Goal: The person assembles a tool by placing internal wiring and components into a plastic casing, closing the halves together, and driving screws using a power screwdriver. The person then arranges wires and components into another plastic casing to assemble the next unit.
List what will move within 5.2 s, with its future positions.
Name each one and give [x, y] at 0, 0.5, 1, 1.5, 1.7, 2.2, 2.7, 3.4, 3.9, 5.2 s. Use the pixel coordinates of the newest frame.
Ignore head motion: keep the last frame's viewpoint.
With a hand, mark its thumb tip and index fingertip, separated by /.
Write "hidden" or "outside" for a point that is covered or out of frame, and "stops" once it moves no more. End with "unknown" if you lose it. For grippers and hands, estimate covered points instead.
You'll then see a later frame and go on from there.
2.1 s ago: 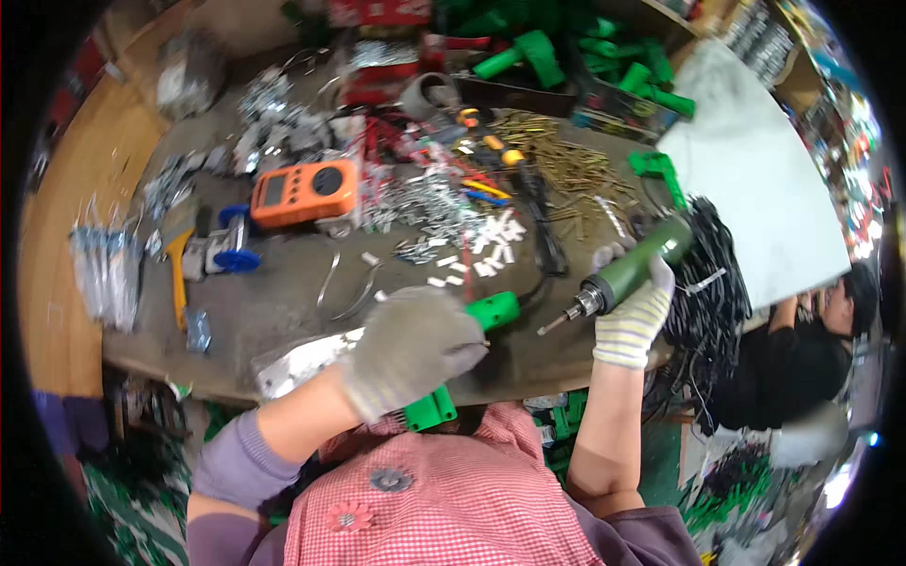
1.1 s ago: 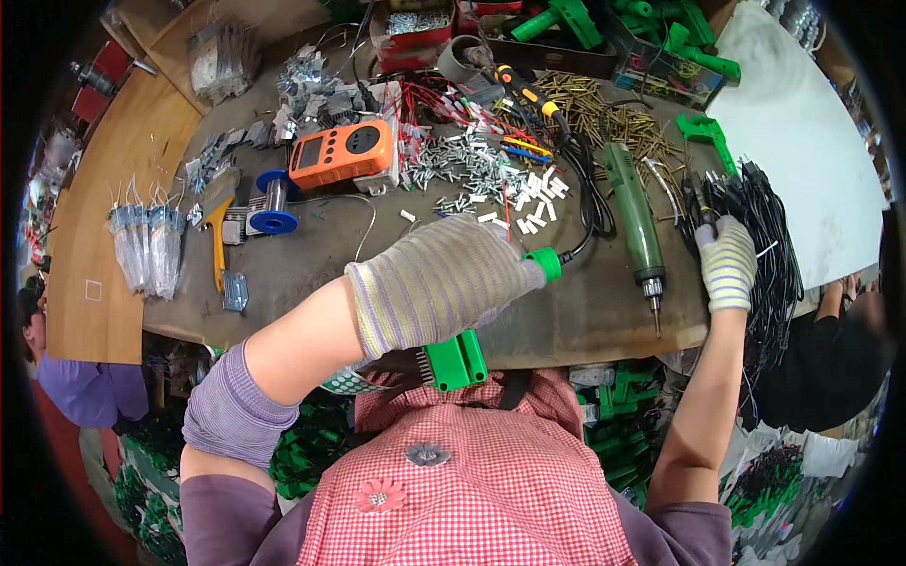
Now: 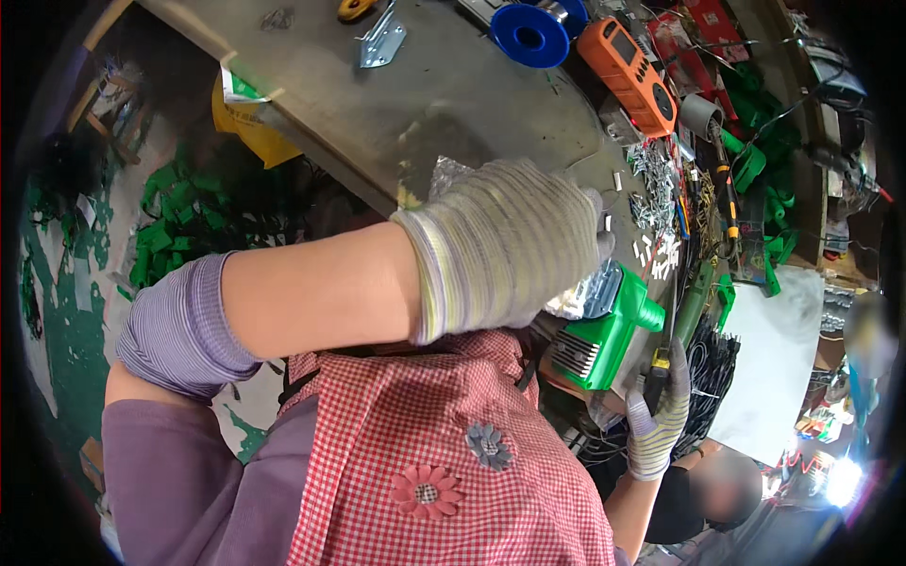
olive green power screwdriver: [692, 300] [692, 300] [692, 300] [692, 300] [692, 300] [692, 300] [727, 361] [680, 353] [678, 358] hidden
assembled green tool with wrapped plate and cord: [612, 323] [611, 319] [624, 273] [619, 268] [631, 286] [646, 308] [610, 307] [589, 301] [588, 305] [626, 303]
yellow-handled pliers: [658, 365] [646, 370] [608, 393] [622, 392] [579, 358] [670, 364] [674, 370] [681, 381] stops
left hand: [517, 295]/[589, 238] [518, 285]/[563, 210] [547, 300]/[564, 369] [534, 308]/[557, 372] [568, 333]/[577, 368] [547, 363]/[508, 322] [500, 306]/[575, 218] [528, 315]/[577, 235] [523, 321]/[587, 238] [342, 252]/[334, 247]
right hand: [633, 391]/[678, 343] [631, 407]/[656, 362] [590, 431]/[631, 386] [610, 451]/[645, 394] [575, 411]/[604, 355] [667, 370]/[688, 360] [719, 373]/[716, 339] [717, 367]/[711, 345] [721, 381]/[711, 362] [682, 302]/[706, 279]

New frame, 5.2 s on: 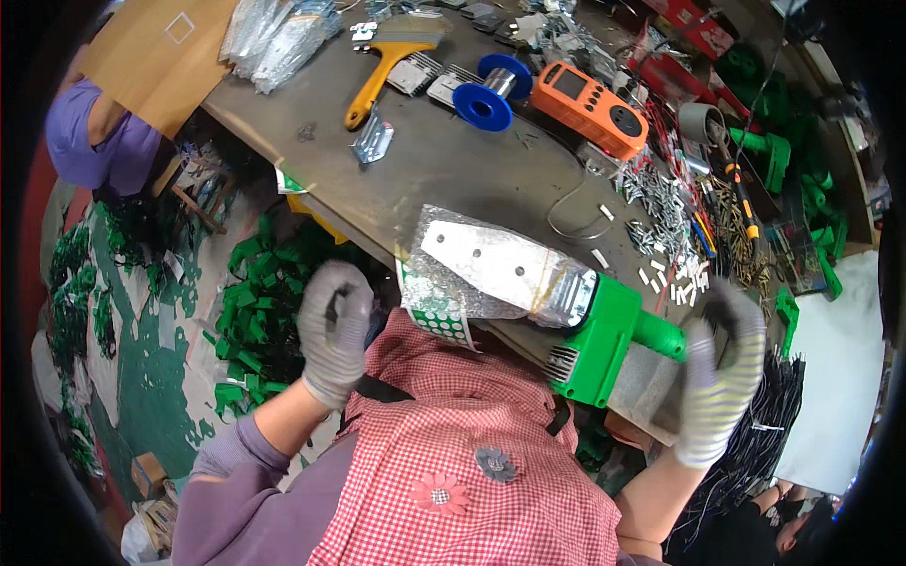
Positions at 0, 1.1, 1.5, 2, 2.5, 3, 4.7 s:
assembled green tool with wrapped plate and cord: [606, 323] [606, 323] [606, 323] [596, 316] [585, 312] [581, 308] hidden
left hand: [366, 294]/[363, 291] [427, 342]/[427, 331] [380, 313]/[377, 288] [503, 312]/[564, 260] [494, 305]/[548, 249] [498, 303]/[561, 251] [246, 367]/[241, 357]
right hand: [693, 320]/[718, 291] [431, 334]/[445, 324] [608, 348]/[625, 342] [604, 367]/[618, 368] [744, 366]/[745, 353] [728, 271]/[752, 263] [745, 204]/[755, 192]

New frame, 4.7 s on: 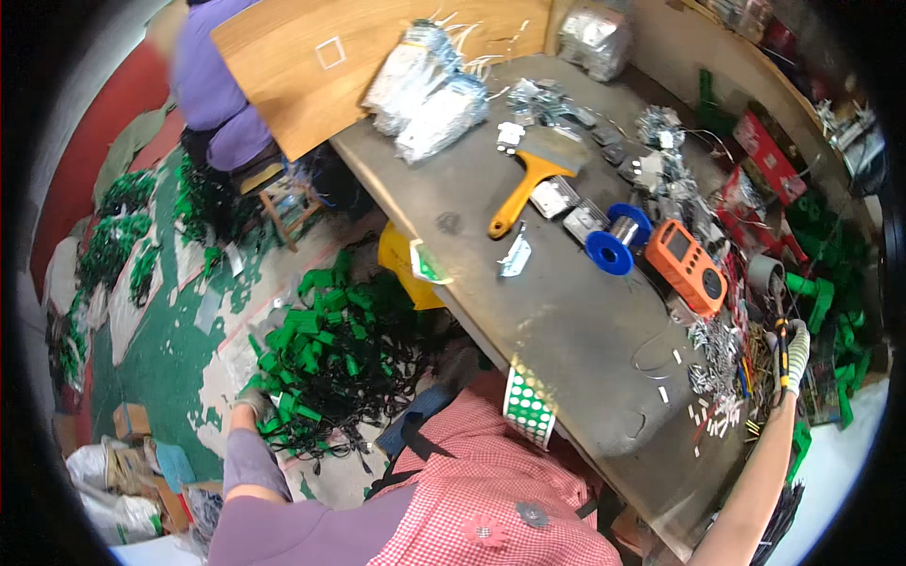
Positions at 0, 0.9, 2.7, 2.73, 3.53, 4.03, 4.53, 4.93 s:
bubble-wrapped heating plate with white leads: [447, 120] [418, 175] [539, 394] [538, 396] [562, 409] [548, 398] [568, 394] [578, 397]
bubble-wrapped heating plate with white leads: [433, 113] [415, 166] [458, 227] stops
green plastic casing half with screw holes: hidden hidden hidden hidden hidden hidden [845, 400] [845, 441]
green plastic casing half: hidden hidden hidden hidden hidden hidden [843, 406] [837, 451]
left hand: [300, 382]/[297, 371] [439, 217]/[432, 167] [587, 458]/[643, 413] [579, 455]/[637, 414] [587, 465]/[648, 420] [586, 475]/[648, 426] [600, 480]/[656, 460] [599, 485]/[662, 447]
right hand: [795, 344]/[806, 333] [675, 497]/[678, 486] [619, 479]/[694, 425] [616, 477]/[691, 421] [617, 481]/[654, 442] [778, 442]/[791, 430] [846, 371]/[861, 361] unknown

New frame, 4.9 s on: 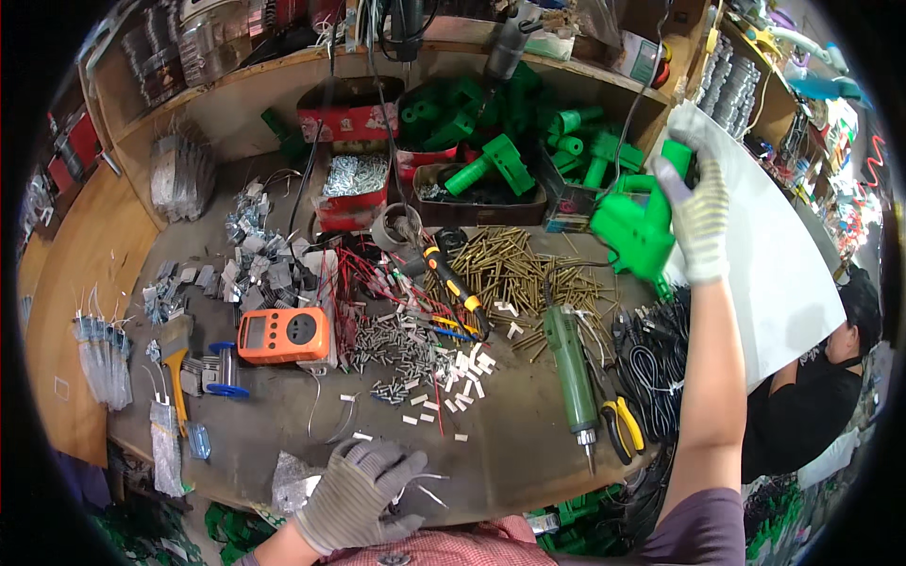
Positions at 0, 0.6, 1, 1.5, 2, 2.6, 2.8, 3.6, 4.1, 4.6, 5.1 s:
bubble-wrapped heating plate with white leads: [311, 488] [287, 489] stops
green plastic casing half with screw holes: [644, 224] [487, 472] [485, 465] [425, 495] [374, 435] [351, 429] [380, 441] [386, 446] [387, 447] [387, 438] [389, 445]
green plastic casing half: [648, 238] [489, 497] [491, 487] [533, 464] [599, 294] stops
long brass screw: hidden hidden hidden hidden hidden hidden hidden [403, 441] [394, 443] [384, 445] [389, 453]
long brass screw: hidden hidden hidden hidden hidden hidden hidden hidden hidden [479, 392] [437, 428]
left hand: [412, 522]/[417, 460] [423, 490]/[405, 435] [424, 495]/[410, 444] [386, 519]/[374, 457] [360, 504]/[335, 442] [318, 483]/[325, 427] [351, 492]/[335, 432] [374, 478]/[355, 429] [386, 481]/[376, 438] [358, 478]/[334, 444] [361, 488]/[339, 461]
right hand: [656, 162]/[673, 136] [541, 534]/[514, 350] [473, 529]/[508, 394] [514, 540]/[504, 450] [551, 338]/[549, 332] [536, 321]/[537, 320] [529, 314]/[530, 312] [437, 453]/[432, 436] [441, 467]/[425, 446] [476, 402]/[480, 376] [443, 427]/[473, 397]

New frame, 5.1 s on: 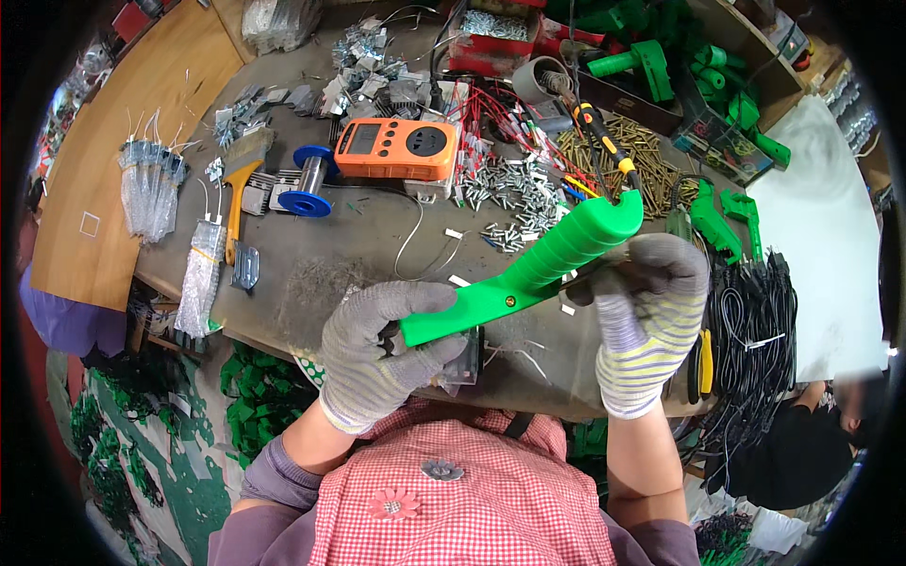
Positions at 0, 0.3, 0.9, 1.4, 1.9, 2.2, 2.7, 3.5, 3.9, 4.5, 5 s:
olive green power screwdriver: [679, 231] [679, 231] [679, 231] [679, 231] [679, 231] [679, 231] [726, 282] [657, 312] [647, 315] [636, 308] [655, 329]
bubble-wrapped heating plate with white leads: [432, 365] [432, 365] [416, 351] [406, 341] [398, 343] [396, 332] [394, 329] [399, 327] [393, 325] [384, 338] [387, 340]
green plastic casing half with screw holes: [512, 290] [509, 300] [466, 386] [533, 352] [513, 341] [497, 345] stops
left hand: [455, 342]/[445, 299] [453, 352]/[440, 311] [436, 326]/[453, 236] [474, 397]/[508, 283] [473, 402]/[500, 282] [476, 403]/[518, 274] [484, 406]/[529, 281] [478, 399]/[524, 284] [484, 404]/[523, 274] [473, 396]/[457, 336] [465, 398]/[460, 327]
right hand: [595, 276]/[631, 252] [572, 286]/[599, 276] [551, 389]/[515, 379] [577, 382]/[563, 353] [559, 371]/[546, 340] [551, 380]/[553, 327] [725, 309]/[722, 266] [738, 311]/[703, 288] [736, 309]/[702, 277] [714, 293]/[699, 275] [731, 307]/[711, 289]

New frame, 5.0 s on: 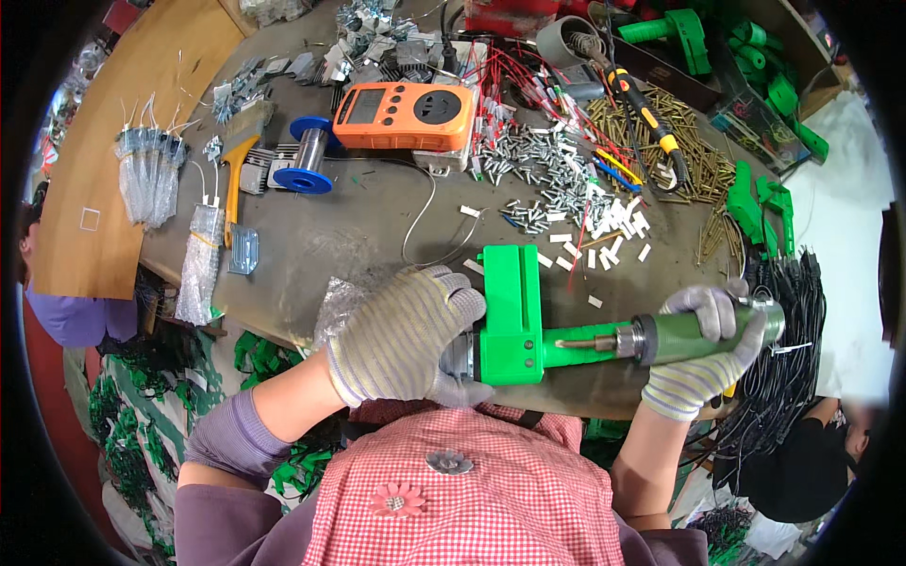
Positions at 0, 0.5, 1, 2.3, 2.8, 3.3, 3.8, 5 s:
olive green power screwdriver: [688, 334] [682, 365] [675, 370] hidden [694, 257] stops
bubble-wrapped heating plate with white leads: [391, 333] [393, 335] [388, 330] [388, 359] stops
green plastic casing half with screw holes: [514, 334] [513, 332] [523, 335] [516, 337] [506, 372] stops
indicator light with red and black leads: hidden hidden hidden hidden hidden [589, 335] [547, 366] [513, 350]
left hand: [477, 391]/[474, 316] [479, 386]/[472, 316] [487, 390]/[481, 319] [421, 378]/[434, 302] [520, 242]/[528, 208] [569, 103]/[576, 93] [517, 248]/[515, 231] [437, 372]/[415, 357]
right hand: [766, 313]/[749, 291] [755, 348]/[739, 320] [759, 357]/[736, 346] [655, 258]/[657, 226] [611, 213]/[597, 195] [541, 358]/[546, 340] [540, 365]/[544, 357] [645, 287]/[645, 266]

